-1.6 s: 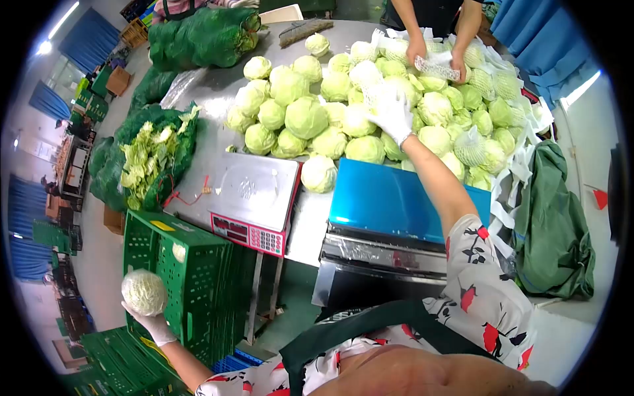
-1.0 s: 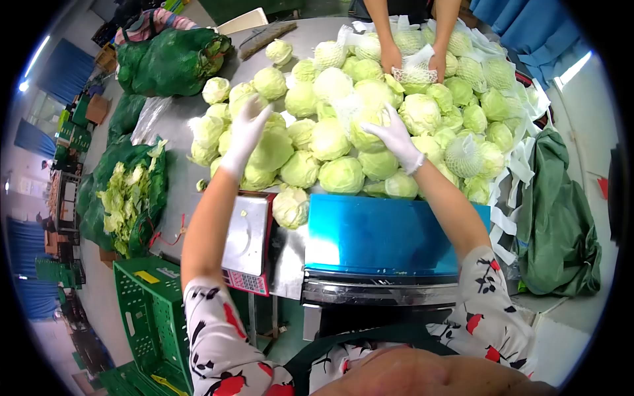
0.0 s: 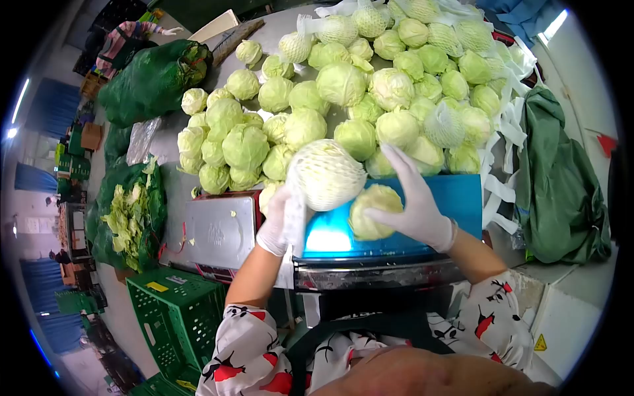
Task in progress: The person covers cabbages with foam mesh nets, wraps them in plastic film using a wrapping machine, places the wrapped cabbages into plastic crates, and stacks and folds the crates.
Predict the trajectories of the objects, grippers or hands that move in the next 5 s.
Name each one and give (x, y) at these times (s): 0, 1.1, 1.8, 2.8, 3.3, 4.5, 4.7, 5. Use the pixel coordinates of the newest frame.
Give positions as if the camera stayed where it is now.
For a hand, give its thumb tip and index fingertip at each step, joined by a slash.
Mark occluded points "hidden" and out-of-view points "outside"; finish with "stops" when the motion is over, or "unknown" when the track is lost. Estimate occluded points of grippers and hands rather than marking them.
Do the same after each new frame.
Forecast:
small green cabbage: (375, 212) (421, 228) stops
pale green cabbage: (325, 175) (369, 222) (367, 204) (378, 241) stops
white foam mesh net: (319, 178) (401, 220) (508, 207) (468, 318) (490, 336) (405, 359) (391, 335) (402, 238)
left hand: (294, 186)/(312, 158) (393, 283)/(382, 226) (385, 229)/(350, 180) (442, 332)/(445, 320) (437, 346)/(450, 332) (364, 339)/(377, 334) (332, 329)/(353, 311) (358, 222)/(349, 215)
right hand: (371, 213)/(385, 150) (416, 238)/(417, 224) (514, 189)/(507, 178) (505, 292)/(511, 272) (501, 342)/(505, 340) (463, 361)/(442, 354) (443, 325)/(441, 323) (449, 221)/(446, 218)

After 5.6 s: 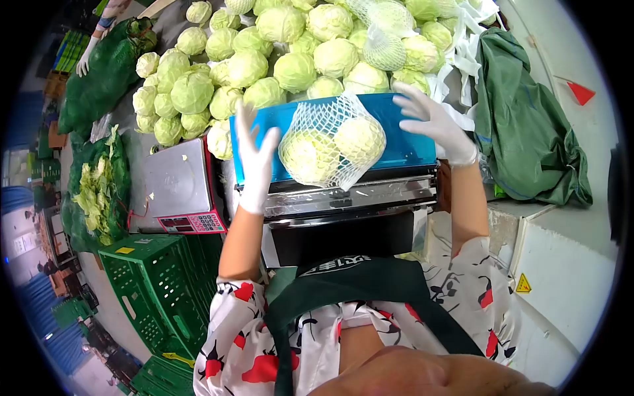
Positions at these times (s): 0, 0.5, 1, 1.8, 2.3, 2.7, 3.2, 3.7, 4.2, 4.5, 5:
small green cabbage: (360, 141) (360, 141) (360, 141) (373, 238) (365, 249) (368, 255) (380, 271) (266, 293) (125, 297) (136, 264) (141, 273)
pale green cabbage: (312, 156) (312, 156) (312, 156) (324, 239) (324, 249) (325, 257) (342, 283) (226, 280) (112, 291) (127, 268) (132, 273)
white foam mesh net: (333, 142) (333, 142) (333, 142) (346, 239) (343, 249) (343, 256) (355, 279) (236, 288) (118, 294) (131, 266) (137, 273)
clear plastic wrapping film: (342, 196) (332, 206) (339, 205) (340, 222) (333, 199) stops
left hand: (285, 130)/(263, 99) (263, 203)/(231, 186) (251, 231)/(244, 192) (308, 240)/(314, 230) (305, 260)/(315, 256) (276, 257)/(284, 251) (317, 277)/(325, 272) (192, 306)/(200, 281) (116, 299)/(117, 283) (126, 267)/(134, 260) (191, 112)/(167, 89)
right hand: (395, 120)/(393, 86) (406, 182)/(432, 173) (451, 190)/(443, 174) (382, 237)/(376, 226) (383, 259)/(375, 253) (399, 253)/(399, 256) (366, 250)/(356, 254) (275, 263)/(248, 264) (231, 289)/(225, 267) (295, 240)/(294, 229) (345, 80)/(362, 62)

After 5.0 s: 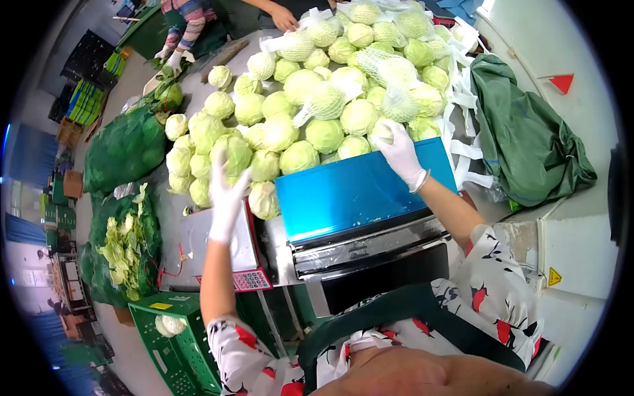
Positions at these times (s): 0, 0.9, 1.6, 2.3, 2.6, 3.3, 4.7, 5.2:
cabbage in foam net: (325, 101) (266, 168) (201, 279) (264, 241) (346, 218) (352, 231) (353, 208) (364, 231)
cabbage in foam net: (399, 105) (392, 115) (312, 207) (386, 191) (390, 194) (390, 198) (387, 186) (411, 217)
clear plastic wrapping film: (376, 243) (376, 243) (376, 243) (376, 243) (376, 243) (376, 243) (370, 206) (383, 238)
left hand: (247, 172)/(221, 149) (228, 183)/(249, 159) (219, 251)/(182, 263) (283, 227)/(260, 210) (356, 214)/(320, 190) (359, 231)/(323, 200) (340, 233)/(331, 190) (349, 240)/(354, 230)
right hand: (377, 138)/(388, 120) (406, 103)/(387, 100) (322, 180)/(299, 184) (388, 174)/(376, 171) (389, 176)/(386, 170) (392, 192)/(392, 173) (401, 205)/(390, 156) (417, 221)/(408, 221)

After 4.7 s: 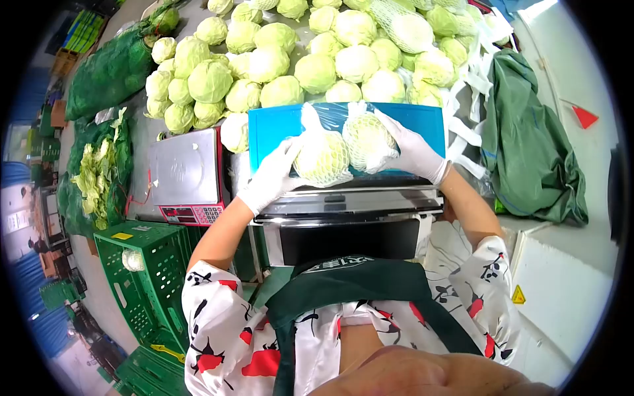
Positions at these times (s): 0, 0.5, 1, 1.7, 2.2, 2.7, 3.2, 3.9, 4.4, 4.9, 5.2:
cabbage in foam net: (322, 155) (328, 181) (328, 256) (333, 260) (352, 282) (271, 286) (113, 325) (136, 280) stops
cabbage in foam net: (369, 141) (387, 174) (375, 247) (383, 252) (408, 254) (344, 240) (140, 306) (146, 281) stops
large cabbage in foam net: hidden hidden hidden hidden hidden hidden hidden (384, 8) (384, 8) (392, 9) (378, 100)
clear plastic wrapping film: (347, 158) (353, 198) (345, 204) (345, 204) hidden hidden hidden hidden hidden hidden hidden
left hand: (306, 181)/(305, 131) (312, 191)/(322, 182) (315, 252)/(327, 255) (291, 263)/(299, 256) (329, 271)/(330, 271) (218, 293)/(234, 268) (127, 323)/(126, 313) (113, 280)/(114, 283) (274, 0)/(275, 2) (389, 5)/outside (373, 124)/(349, 71)
right hand: (381, 166)/(380, 109) (394, 189)/(385, 186) (386, 250)/(371, 253) (408, 257)/(406, 265) (384, 248)/(380, 241) (318, 240)/(291, 237) (198, 300)/(187, 274) (381, 102)/(380, 101) (407, 22)/(393, 36) (419, 14)/(396, 19) (401, 106)/(383, 103)

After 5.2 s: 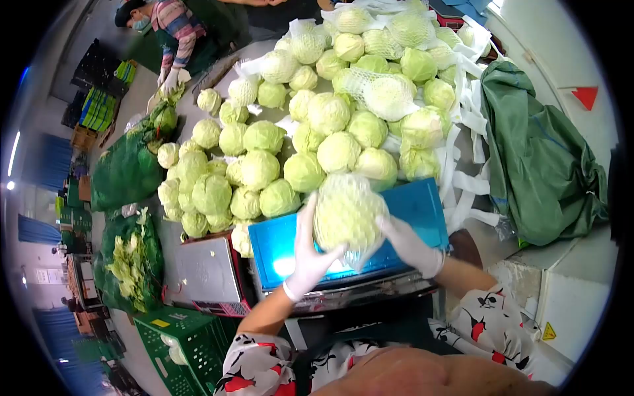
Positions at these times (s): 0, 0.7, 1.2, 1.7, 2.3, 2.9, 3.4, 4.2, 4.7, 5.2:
large cabbage in foam net: (350, 216) (355, 271) (355, 271) (348, 266) (360, 343) (372, 340) (389, 340) (192, 384) stops
clear plastic wrapping film: hidden (356, 295) (357, 327) (356, 281) (353, 294) stops
left hand: (349, 242)/(315, 193) (299, 309)/(273, 295) (280, 373)/(267, 332) (343, 300)/(328, 243) (339, 343)/(352, 345) (336, 355)/(339, 354) (329, 346)/(330, 332) (174, 384)/(173, 384) (281, 155)/(267, 142) (306, 130)/(302, 120)
right hand: (376, 214)/(362, 207) (407, 290)/(432, 275) (448, 341)/(444, 334) (365, 287)/(361, 241) (377, 339)/(368, 332) (402, 338)/(399, 338) (375, 326)/(372, 317) (369, 264)/(367, 253) (329, 118)/(336, 102) (323, 113)/(320, 112)

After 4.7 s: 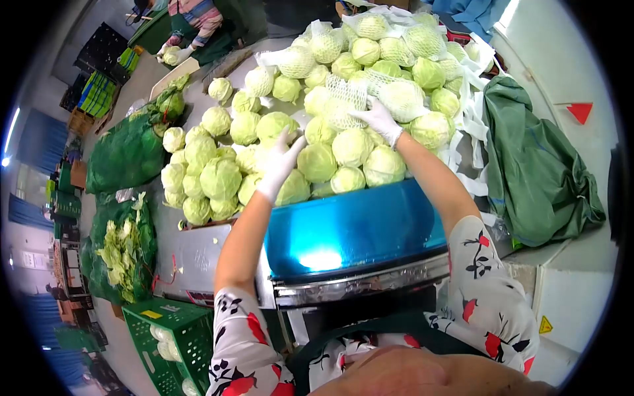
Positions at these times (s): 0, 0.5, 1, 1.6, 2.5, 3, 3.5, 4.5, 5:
cabbage in foam net: (345, 105) (347, 117) (363, 250) (364, 252) (371, 326) (365, 331) (363, 342) (177, 385) hidden
clear plastic wrapping film: (361, 284) (361, 284) (361, 284) (365, 302) (362, 298) (361, 285) (361, 285) hidden hidden
left hand: (303, 141)/(287, 129) (334, 117)/(326, 110) (339, 254)/(333, 239) (314, 330)/(319, 321) (357, 339)/(356, 310) (341, 351)/(341, 336) (340, 350)/(340, 348) (162, 389)/(164, 374) (189, 288)/(182, 275)
right hand: (350, 112)/(355, 99) (353, 103)/(346, 103) (385, 226)/(381, 225) (424, 305)/(420, 299) (386, 337)/(381, 322) (392, 345)/(390, 334) (390, 341)/(391, 338) (379, 293)/(377, 283) (415, 102)/(428, 94)

